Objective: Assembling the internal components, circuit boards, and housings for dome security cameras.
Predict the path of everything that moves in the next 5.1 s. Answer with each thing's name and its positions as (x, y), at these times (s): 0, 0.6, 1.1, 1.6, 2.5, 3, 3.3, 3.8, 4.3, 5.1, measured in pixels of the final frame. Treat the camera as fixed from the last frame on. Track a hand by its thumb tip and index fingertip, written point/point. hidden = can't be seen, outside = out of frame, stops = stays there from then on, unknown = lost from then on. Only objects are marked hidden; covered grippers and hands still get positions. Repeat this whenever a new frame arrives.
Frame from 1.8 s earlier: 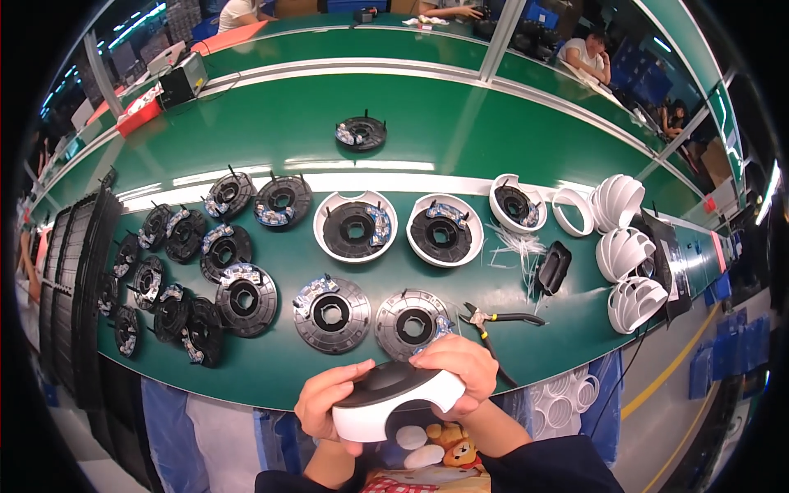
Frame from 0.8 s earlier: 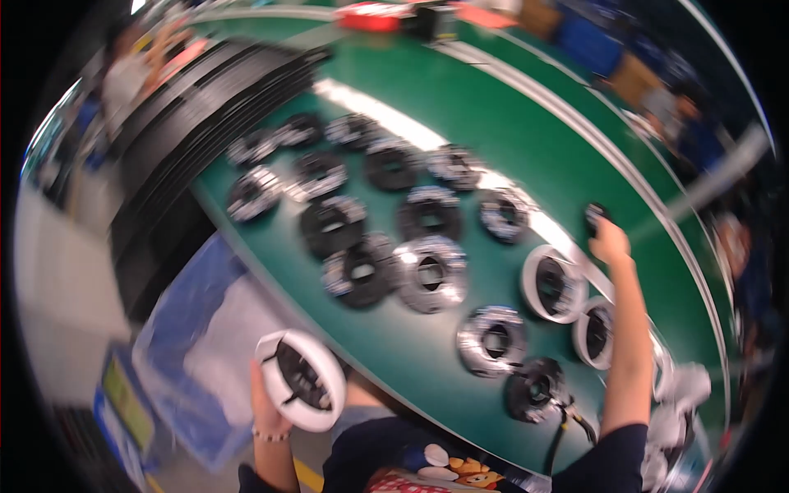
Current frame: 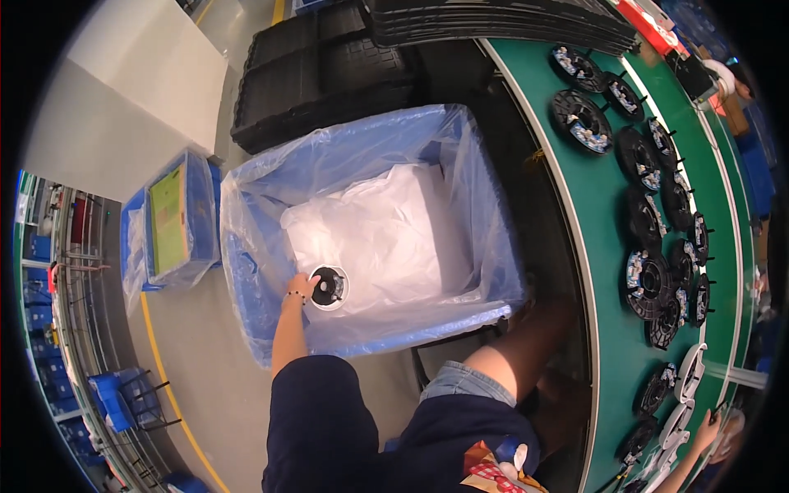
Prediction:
black plate with circuit board: (719, 415) (667, 409) (523, 369) (328, 235) (309, 248) hidden hidden hidden hidden hidden
white housing with black plate: (690, 372) (690, 372) (690, 372) (690, 372) (690, 372) (690, 372) (690, 372) (690, 372) (673, 365) (676, 378)
left hand: (321, 276)/(310, 278) (310, 298)/(304, 296) (492, 370)/(521, 323) (324, 236)/(320, 231) (307, 245)/(300, 246) (571, 216)/(558, 148) (701, 356)/(720, 338) (687, 346)/(704, 327) (681, 337)/(684, 329) (686, 356)/(681, 350)

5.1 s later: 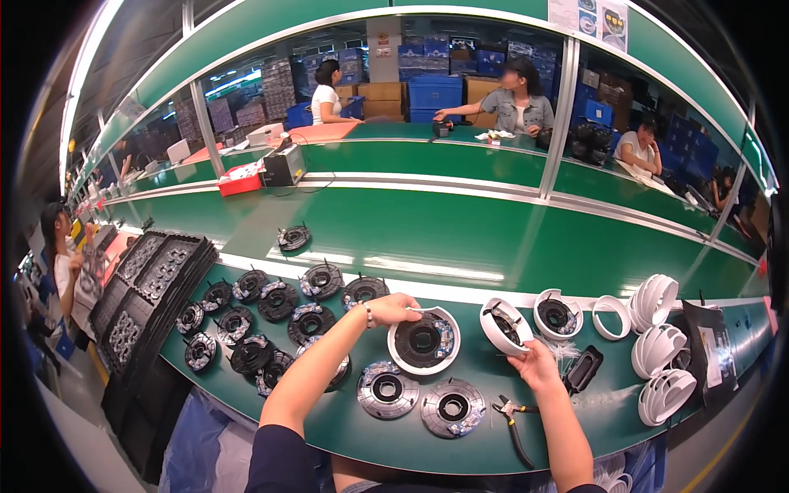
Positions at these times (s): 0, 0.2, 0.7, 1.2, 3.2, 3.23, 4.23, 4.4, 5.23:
black plate with circuit board: hidden hidden outside outside outside outside (339, 417) stops
white housing with black plate: (424, 340) (394, 340) (192, 467) outside outside stops
white housing with black plate: (507, 327) (511, 328) (531, 301) (510, 269) (330, 395) (331, 398) (335, 442) (301, 446) outside
left hand: (419, 317)/(418, 318) (382, 318)/(387, 317) (186, 475)/(189, 470) outside outside outside (300, 463)/(288, 425) (302, 471)/(292, 441) outside
right hand: (526, 341)/(518, 334) (531, 342)/(523, 333) (571, 312)/(561, 309) (561, 288)/(539, 274) (383, 406)/(382, 368) (390, 411)/(382, 375) (370, 469)/(373, 428) (343, 475)/(344, 432) (330, 465)/(320, 450)

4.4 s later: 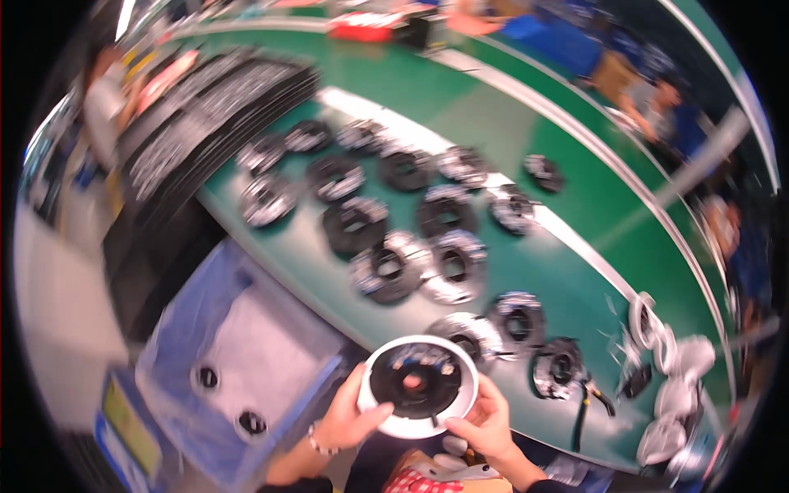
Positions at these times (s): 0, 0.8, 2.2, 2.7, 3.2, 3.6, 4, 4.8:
white housing with black plate: (418, 386) (248, 400) (244, 404) hidden hidden hidden hidden hidden
black plate with circuit board: (544, 173) (544, 173) (544, 173) (544, 173) (544, 173) (544, 173) (612, 244) (475, 223)
left hand: (388, 412)/(379, 364) (238, 409)/(243, 407) (244, 408)/(248, 406) (215, 395)/(206, 387) unknown
right hand: (442, 425)/(457, 368) (410, 401)/(406, 380) (434, 410)/(428, 389) (510, 414)/(516, 401) (620, 395)/(632, 388) (630, 401)/(638, 397) (624, 401)/(631, 397) (643, 364)/(647, 360)

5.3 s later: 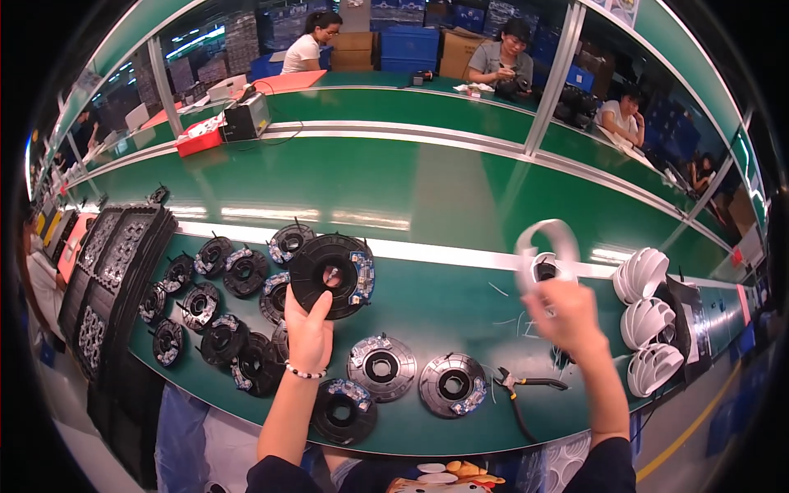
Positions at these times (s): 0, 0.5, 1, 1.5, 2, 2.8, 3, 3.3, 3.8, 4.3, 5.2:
black plate with circuit board: (332, 276) (337, 284) (346, 270) (370, 296) (374, 300) (381, 306) (379, 309) (380, 311) (382, 307) (379, 300) (492, 301)
white housing ring: (547, 260) (447, 305) (448, 293) (394, 291) (394, 294) (385, 308) (384, 310) (382, 313) (385, 309) (380, 301) (494, 302)
black plate with circuit board: (381, 367) (381, 367) (381, 367) (381, 367) (381, 367) (381, 367) (381, 367) (381, 367) (381, 367) (381, 367) (392, 356)
left hand: (329, 294)/(314, 265) (335, 305)/(322, 272) (349, 289)/(336, 260) (380, 336)/(374, 272) (333, 279)/(372, 268) (344, 286)/(380, 274) (340, 286)/(378, 276) (322, 278)/(385, 275) (356, 303)/(388, 286) (336, 288)/(370, 272) (383, 359)/(392, 323)
right hand: (530, 299)/(538, 297) (423, 334)/(436, 320) (441, 324)/(453, 258) (390, 334)/(418, 250) (382, 347)/(417, 250) (375, 360)/(397, 274) (375, 358)/(394, 275) (383, 362)/(395, 271) (377, 358)/(405, 264) (378, 354)/(392, 271) (497, 343)/(495, 304)

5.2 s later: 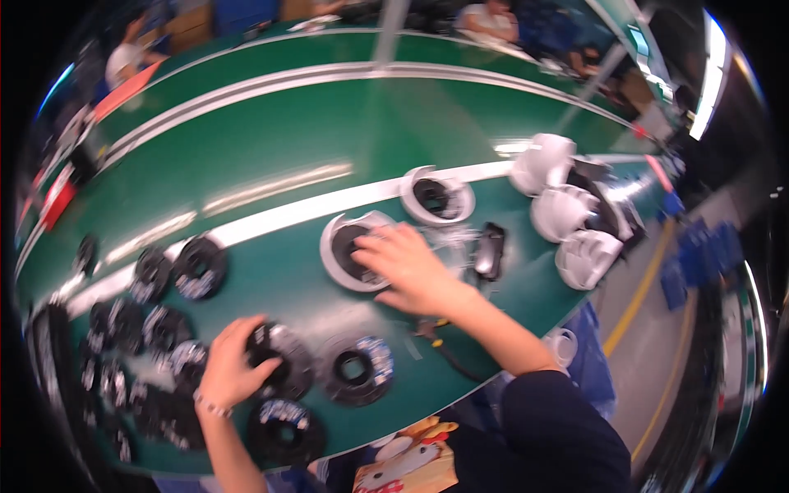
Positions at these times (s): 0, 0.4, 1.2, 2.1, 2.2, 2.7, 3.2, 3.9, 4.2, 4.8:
black plate with circuit board: (276, 360) (248, 336) (226, 316) (201, 306) (201, 304) (202, 312) (209, 339) (218, 343) (217, 338) (220, 334)
white housing ring: hidden (596, 254) (562, 297) (535, 315) (542, 301) (228, 308) (202, 334) (222, 342) (221, 336) (220, 333)
left hand: (273, 363)/(261, 322) (223, 335)/(217, 315) (200, 320)/(195, 299) (210, 316)/(208, 292) (203, 311)/(211, 285) (244, 331)/(215, 284) (179, 314)/(234, 285) (201, 309)/(248, 274) (230, 328)/(246, 283) (230, 307)/(248, 279)
right hand: (387, 292)/(362, 252) (596, 247)/(599, 264) (539, 296)/(546, 311) (524, 344)/(544, 276) (528, 334)/(554, 264) (270, 352)/(276, 228) (262, 381)/(234, 261) (268, 371)/(239, 269) (267, 362)/(247, 259) (272, 376)/(237, 276)

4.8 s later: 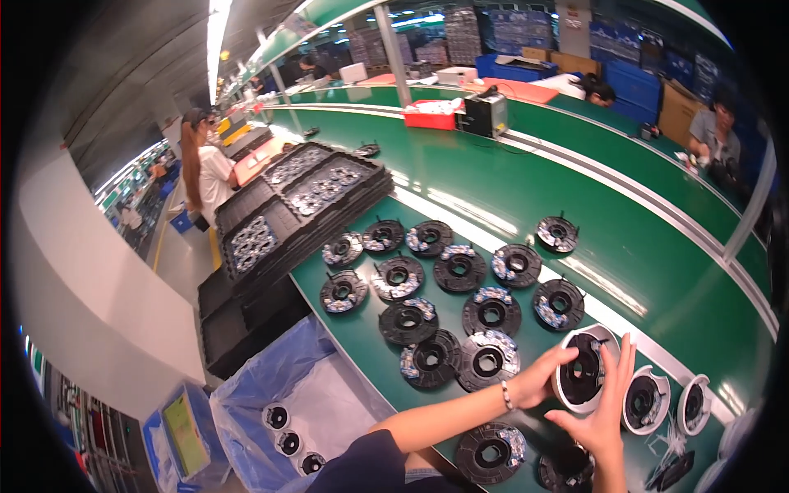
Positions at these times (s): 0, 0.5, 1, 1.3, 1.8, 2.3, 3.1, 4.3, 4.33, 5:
black plate with circuit board: (584, 369) (585, 379) (582, 382) (600, 388) (587, 380) (587, 380) (587, 380) (587, 380) (587, 380) hidden
white housing ring: (586, 369) (588, 378) (584, 382) (603, 388) (589, 381) (589, 381) (589, 381) (589, 381) (589, 381) hidden
black plate with circuit board: (556, 234) (556, 234) (556, 234) (556, 234) (556, 234) (585, 252) (569, 254) (598, 347) (598, 349) (586, 366)
white housing ring: hidden hidden hidden hidden hidden hidden hidden (648, 386) (636, 372) (594, 366)
left hand: (575, 352)/(589, 345) (576, 360)/(579, 351) (562, 366)/(569, 352) (571, 359)/(578, 354) (582, 294)/(593, 276) (585, 239)/(582, 216) (566, 234)/(568, 226) (572, 366)/(575, 320) (573, 370)/(575, 323) (552, 338)/(582, 350)
right hand: (549, 413)/(611, 346) outside unknown

